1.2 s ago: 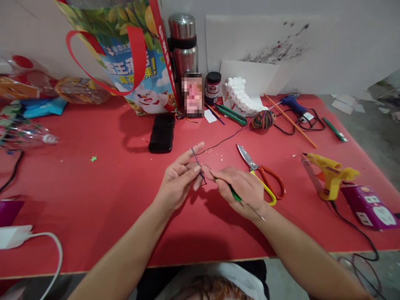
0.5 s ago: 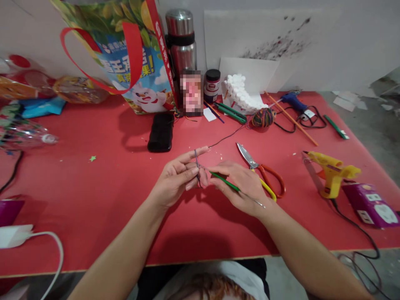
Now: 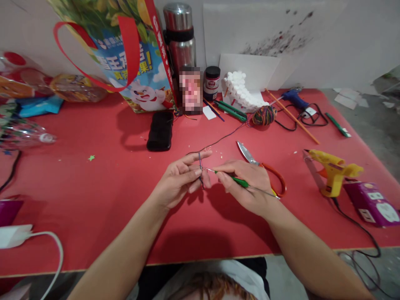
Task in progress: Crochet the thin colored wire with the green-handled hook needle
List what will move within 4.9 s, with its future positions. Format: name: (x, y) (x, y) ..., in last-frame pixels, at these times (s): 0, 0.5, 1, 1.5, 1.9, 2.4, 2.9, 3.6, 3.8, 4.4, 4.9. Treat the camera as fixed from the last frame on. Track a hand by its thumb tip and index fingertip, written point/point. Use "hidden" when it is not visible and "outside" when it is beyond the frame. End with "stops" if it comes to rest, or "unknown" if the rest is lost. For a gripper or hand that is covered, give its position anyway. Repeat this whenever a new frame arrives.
green-handled crochet hook: (238, 180) (238, 177) (237, 178) (233, 187) (229, 184) (233, 184) (243, 170) (232, 166) (232, 167) (234, 170) (235, 169)
thin multicolored yarn strand: (201, 169) (196, 164) (198, 165) (195, 164) (198, 167) (202, 170) (205, 177) (198, 166) stops
left hand: (205, 170)/(212, 153) (198, 162)/(196, 140) (202, 164)/(201, 139) (200, 165)/(204, 144) (203, 168)/(208, 149) (206, 171)/(212, 158) (208, 180)/(220, 169) (200, 169)/(205, 146) (199, 168)/(202, 144) (201, 168)/(207, 150) (200, 168)/(204, 145)
right hand: (220, 175)/(213, 176) (224, 168)/(214, 166) (222, 169)/(213, 172) (215, 180)/(203, 174) (213, 181)/(207, 174) (217, 184)/(212, 184) (231, 166)/(229, 173) (229, 157)/(219, 162) (228, 159)/(219, 163) (228, 163)/(221, 164) (230, 162)/(222, 163)

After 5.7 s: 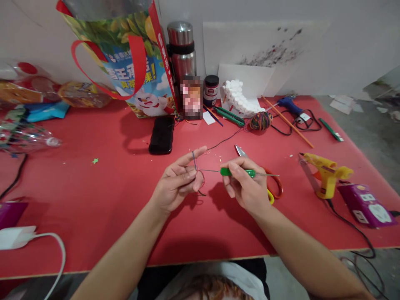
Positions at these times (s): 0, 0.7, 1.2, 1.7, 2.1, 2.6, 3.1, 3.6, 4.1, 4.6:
green-handled crochet hook: (238, 172) (232, 170) (221, 173) (219, 175) (218, 175) (223, 171) (222, 175) (229, 170) (232, 168) (229, 171)
thin multicolored yarn strand: (196, 168) (200, 166) (203, 166) (204, 167) (204, 168) (205, 169) (201, 168) (207, 170) (207, 172) (203, 173)
left hand: (199, 171)/(207, 149) (204, 166)/(198, 145) (210, 172)/(205, 152) (209, 172)/(205, 151) (209, 171)/(204, 150) (208, 172)/(203, 149) (208, 167)/(212, 161) (207, 174)/(217, 157) (209, 178)/(217, 155) (206, 180)/(217, 163)
right hand: (230, 164)/(223, 169) (220, 171)/(212, 162) (212, 180)/(204, 169) (212, 181)/(203, 171) (212, 181)/(202, 170) (213, 177)/(206, 169) (210, 177)/(205, 174) (216, 172)/(214, 172) (217, 170)/(215, 168) (214, 174)/(209, 171)

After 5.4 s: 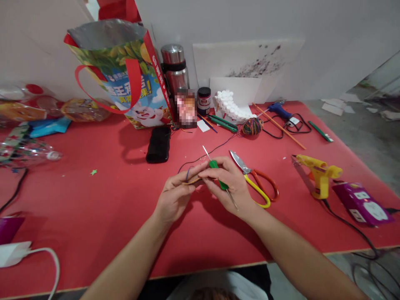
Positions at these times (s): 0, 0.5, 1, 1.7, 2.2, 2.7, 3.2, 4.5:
green-handled crochet hook: (219, 176) (218, 176) (222, 173) (223, 180) (214, 189) (213, 189) (216, 188) (225, 175)
thin multicolored yarn strand: (193, 182) (194, 179) (194, 181) (185, 176) (184, 181) (182, 184) (184, 172) (183, 171)
left hand: (196, 185)/(204, 165) (202, 181)/(204, 166) (196, 174)/(199, 160) (177, 162)/(177, 149) (180, 171)/(186, 161) (176, 176)/(184, 167) (187, 174)/(194, 158) (187, 173)/(193, 156)
right hand: (207, 181)/(199, 177) (206, 181)/(199, 178) (201, 179)/(202, 165) (206, 183)/(207, 188) (207, 192)/(208, 197) (203, 192)/(207, 196) (199, 190)/(197, 191) (209, 170)/(204, 176)

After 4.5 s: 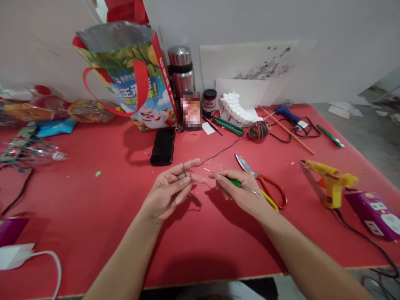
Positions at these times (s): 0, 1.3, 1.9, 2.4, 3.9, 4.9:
green-handled crochet hook: (233, 181) (232, 182) (238, 171) (237, 183) (229, 191) (236, 187)
thin multicolored yarn strand: (188, 176) (190, 177) (189, 177) (192, 177) (195, 182) (210, 205)
left hand: (193, 178)/(199, 160) (195, 180)/(202, 163) (194, 179)/(200, 161) (197, 179)/(201, 160) (201, 184)/(209, 170) (214, 211)/(227, 207)
right hand: (216, 175)/(209, 181) (214, 177)/(210, 183) (230, 166)/(221, 161) (226, 177)/(219, 180) (214, 188)/(209, 189) (226, 189)/(228, 192)

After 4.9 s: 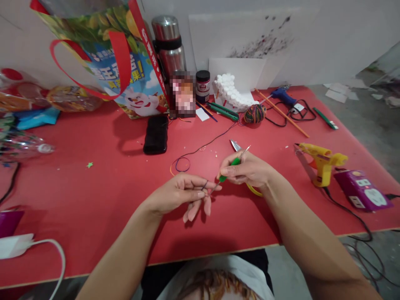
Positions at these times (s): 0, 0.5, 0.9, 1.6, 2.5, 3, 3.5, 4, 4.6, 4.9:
green-handled crochet hook: (230, 169) (227, 167) (226, 160) (225, 162) (226, 163) (225, 164) (225, 167) (224, 168) (219, 183) (217, 178)
thin multicolored yarn strand: (205, 188) (201, 181) (195, 169) (189, 166) (187, 163) (186, 162) (187, 163) (190, 162) (186, 163) (182, 162)
left hand: (209, 193)/(221, 189) (207, 186)/(219, 177) (201, 172)/(209, 163) (195, 170)/(202, 154) (194, 169)/(199, 151) (191, 169)/(198, 150) (193, 169)/(200, 152) (198, 166)/(199, 147) (193, 168)/(191, 143) (187, 171)/(186, 147)
right hand: (220, 172)/(222, 175) (218, 165)/(220, 171) (218, 156)/(220, 164) (219, 158)/(213, 160) (219, 159)/(211, 155) (218, 160)/(208, 157) (218, 163)/(208, 159) (214, 164)/(204, 160) (207, 179)/(199, 162) (210, 181)/(199, 163)

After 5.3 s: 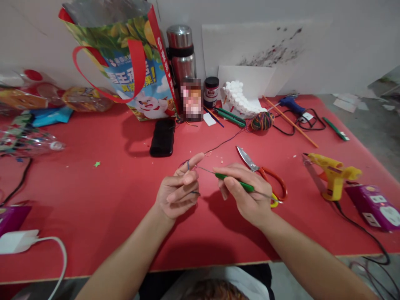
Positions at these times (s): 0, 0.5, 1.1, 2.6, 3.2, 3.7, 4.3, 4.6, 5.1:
green-handled crochet hook: (236, 182) (240, 181) (247, 179) (229, 174) (229, 172) (230, 174) (230, 174) (229, 170) (228, 171)
thin multicolored yarn strand: (192, 167) (193, 170) (198, 181) (194, 171) stops
left hand: (190, 179)/(200, 156) (188, 182)/(203, 158) (190, 192)/(211, 176) (200, 178)/(205, 154) (201, 175)/(205, 155) (202, 175)/(205, 158) (202, 175)/(205, 156) (202, 174)/(203, 155) (199, 174)/(202, 161)
right hand: (225, 180)/(214, 171) (228, 179)/(216, 173) (236, 176)/(226, 178) (226, 168)/(214, 166) (224, 166)/(214, 166) (225, 166)/(217, 168) (225, 168)/(215, 167) (224, 163)/(215, 162) (224, 164)/(215, 164)

